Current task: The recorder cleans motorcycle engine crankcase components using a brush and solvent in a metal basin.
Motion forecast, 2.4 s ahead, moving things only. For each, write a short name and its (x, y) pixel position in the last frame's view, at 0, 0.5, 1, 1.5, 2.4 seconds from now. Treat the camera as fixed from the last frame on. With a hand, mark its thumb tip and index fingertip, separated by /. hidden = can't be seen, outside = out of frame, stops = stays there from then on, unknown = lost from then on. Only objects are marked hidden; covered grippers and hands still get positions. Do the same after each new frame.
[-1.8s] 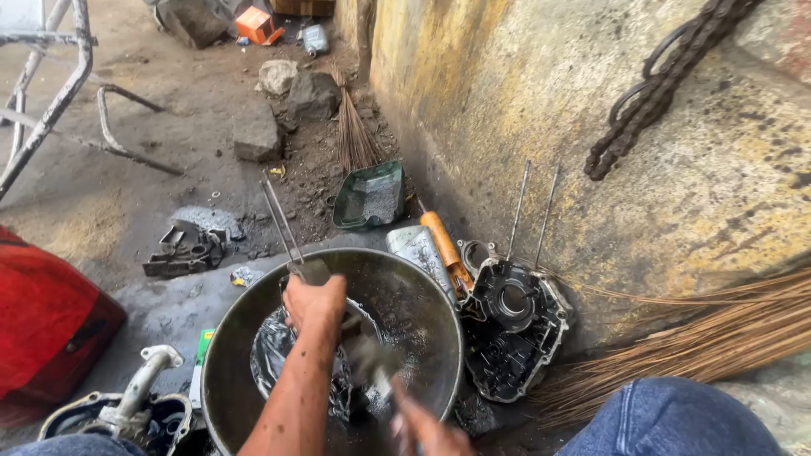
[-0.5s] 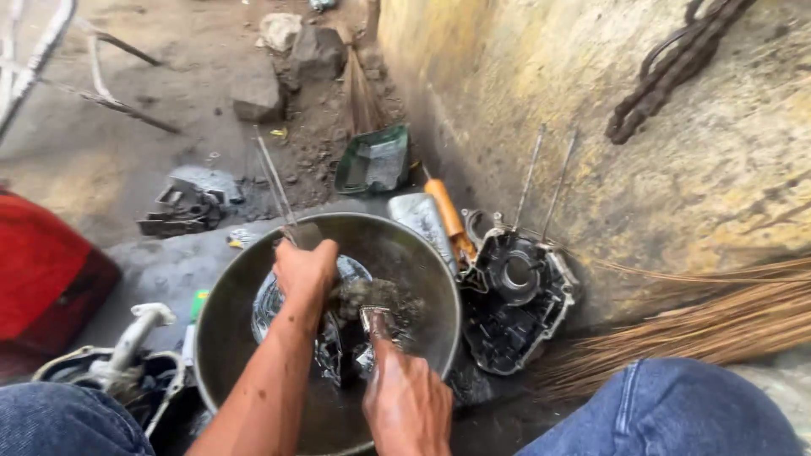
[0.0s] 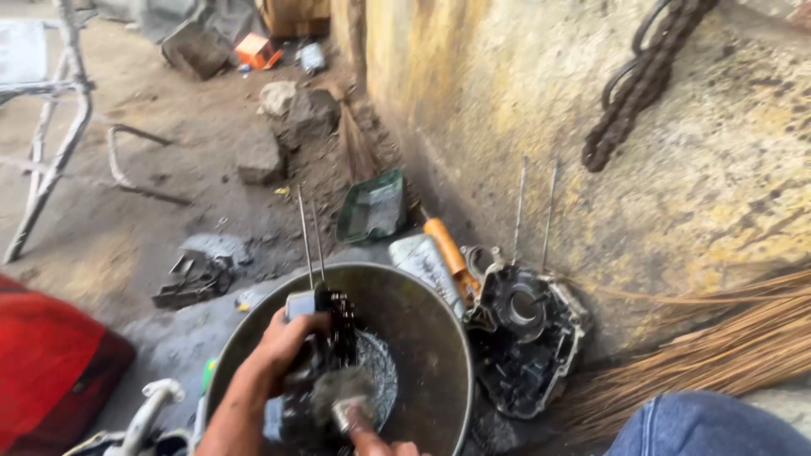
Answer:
dark metal crankcase half with two long studs: (317, 361) (315, 370) (314, 363) (315, 363) (295, 310)
paintbrush with teal handle: (350, 408) (382, 416) (376, 419) (393, 366) (353, 224)
left hand: (322, 320)/(322, 316) (302, 317)/(272, 316) (310, 312)/(273, 311) (299, 304)/(275, 329) (279, 207)/(285, 259)
right hand: (382, 436)/(383, 401) outside/(394, 426) outside/(394, 434) (386, 445)/(416, 362) (282, 371)/(350, 309)

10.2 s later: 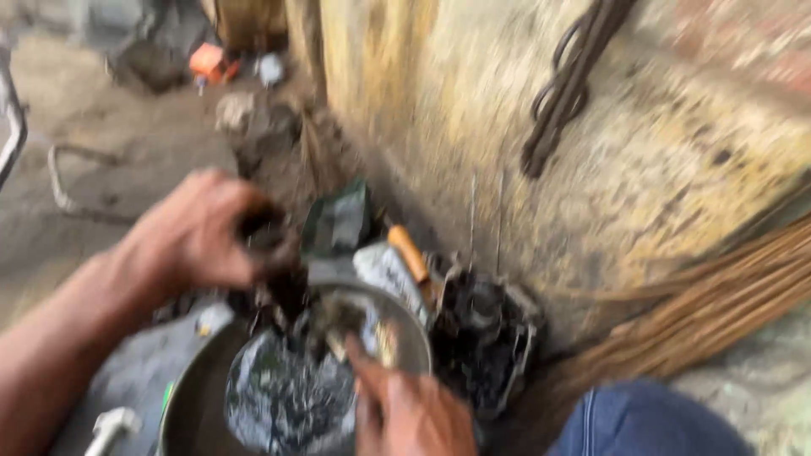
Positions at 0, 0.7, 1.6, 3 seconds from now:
dark metal crankcase half with two long studs: (270, 285) (251, 301) (245, 276) (263, 278)
paintbrush with teal handle: (338, 343) (313, 403) (287, 354) (333, 291)
left hand: (292, 245)/(274, 235) (257, 259)/(239, 261) (263, 257)/(252, 237) (281, 230)/(260, 241)
right hand: (373, 394)/(362, 349) (347, 437)/(346, 404) (319, 386)/(327, 352) (339, 341)/(349, 287)

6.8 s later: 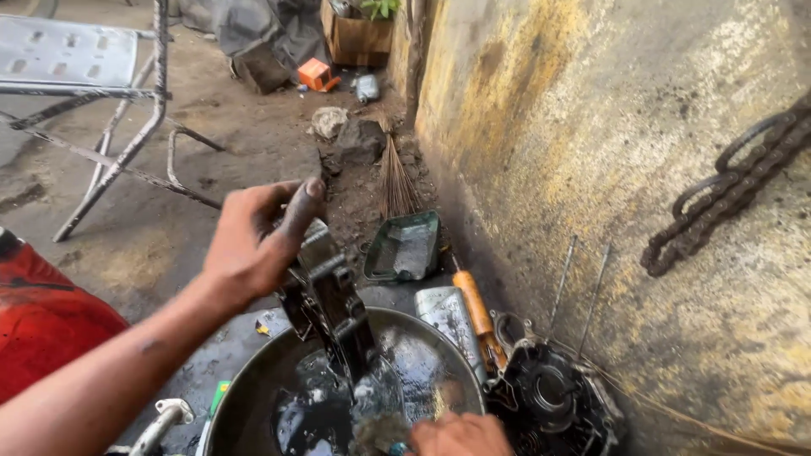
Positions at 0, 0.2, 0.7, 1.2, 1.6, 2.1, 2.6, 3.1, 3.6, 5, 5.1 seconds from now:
dark metal crankcase half with two long studs: (323, 301) (314, 310) (348, 321) (369, 333) (372, 327) (373, 325) (381, 314) (315, 309) (316, 312) (337, 314) (341, 311)
paintbrush with teal handle: (388, 442) (392, 416) (430, 404) (452, 419) (450, 435) (455, 429) (461, 389) (375, 450) (340, 444) stops
left hand: (299, 186)/(309, 216) (324, 218)/(311, 219) (380, 248)/(355, 250) (416, 277)/(393, 266) (415, 265)/(400, 258) (411, 268)/(399, 253) (416, 244)/(387, 233) (371, 250)/(306, 232) (370, 253)/(320, 228) (398, 265)/(349, 237) (400, 264)/(354, 243)
right hand: (409, 446)/(429, 439) (417, 443)/(424, 432) (456, 430)/(459, 405) (470, 418)/(482, 407) (470, 423)/(476, 407) (464, 432)/(471, 413) (463, 377)/(477, 362) (405, 444)/(411, 435) (388, 398)/(383, 395) (364, 391)/(378, 405) (389, 398)/(403, 399)

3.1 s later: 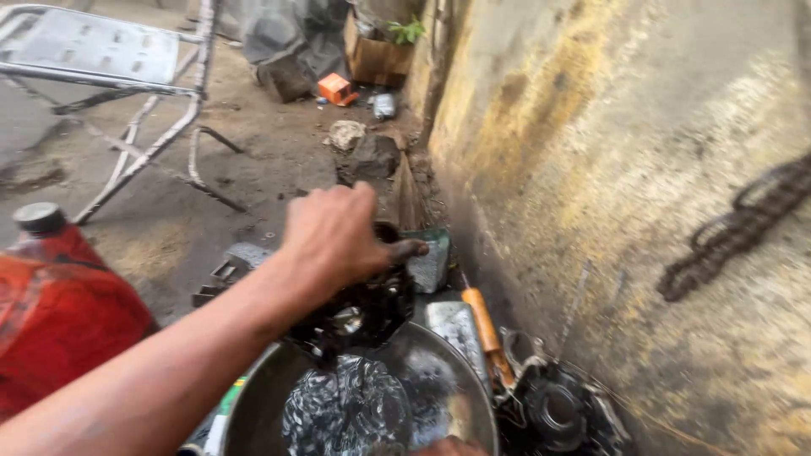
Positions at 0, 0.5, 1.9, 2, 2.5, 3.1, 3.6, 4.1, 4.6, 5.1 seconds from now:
dark metal crankcase half with two long studs: (355, 301) (355, 305) (375, 309) (380, 307) (368, 306) (373, 308) (369, 303) (368, 310) (351, 288) (359, 297)
paintbrush with teal handle: (395, 450) (390, 432) stops
left hand: (416, 250)/(353, 228) (414, 254)/(366, 225) (440, 268)/(394, 236) (442, 267)/(397, 243) (430, 260)/(382, 236) (434, 260)/(387, 242) (426, 254)/(373, 228) (439, 246)/(381, 243) (407, 179)/(365, 224) (414, 185)/(370, 220)
right hand: (413, 452)/(418, 445) (406, 401)/(400, 399) (384, 392)/(396, 407) (405, 402)/(419, 405) (379, 425)/(380, 427) (403, 379)/(407, 354) (423, 392)/(412, 377) (424, 386)/(421, 375) (422, 387)/(410, 361) (403, 373)/(404, 359)

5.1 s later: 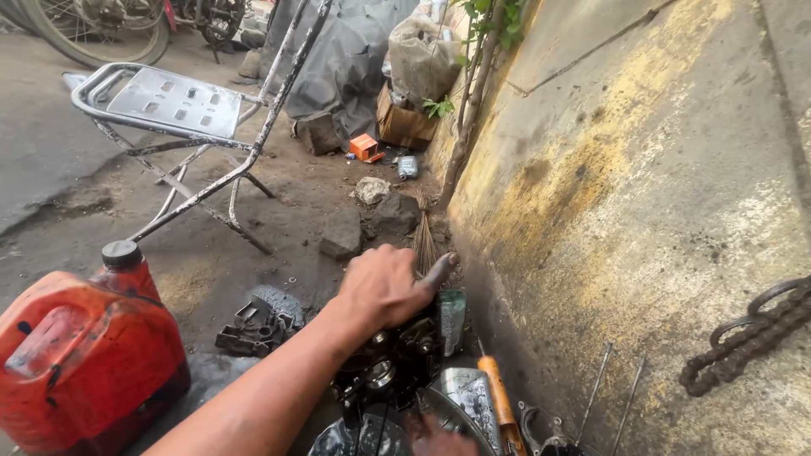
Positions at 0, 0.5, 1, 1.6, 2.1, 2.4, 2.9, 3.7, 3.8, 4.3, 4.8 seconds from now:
dark metal crankcase half with two long studs: (387, 357) (387, 358) (381, 358) (403, 365) (397, 364) (408, 359) (413, 346) (416, 365) (414, 364) (421, 373) (426, 369)
left hand: (450, 257)/(402, 282) (424, 273)/(404, 286) (423, 270)/(405, 278) (432, 284)/(414, 282) (444, 283)/(422, 284) (447, 284)/(430, 281) (452, 276)/(433, 273) (470, 299)/(448, 300) (468, 298)/(445, 302) stops
right hand: (407, 437)/(409, 422) (420, 427)/(422, 411) (425, 431)/(419, 389) (427, 408)/(441, 370) (406, 415)/(440, 381) (391, 443)/(427, 396) (411, 437)/(418, 416) (383, 443)/(383, 448) outside (406, 418)/(422, 415) (400, 411)/(433, 396)

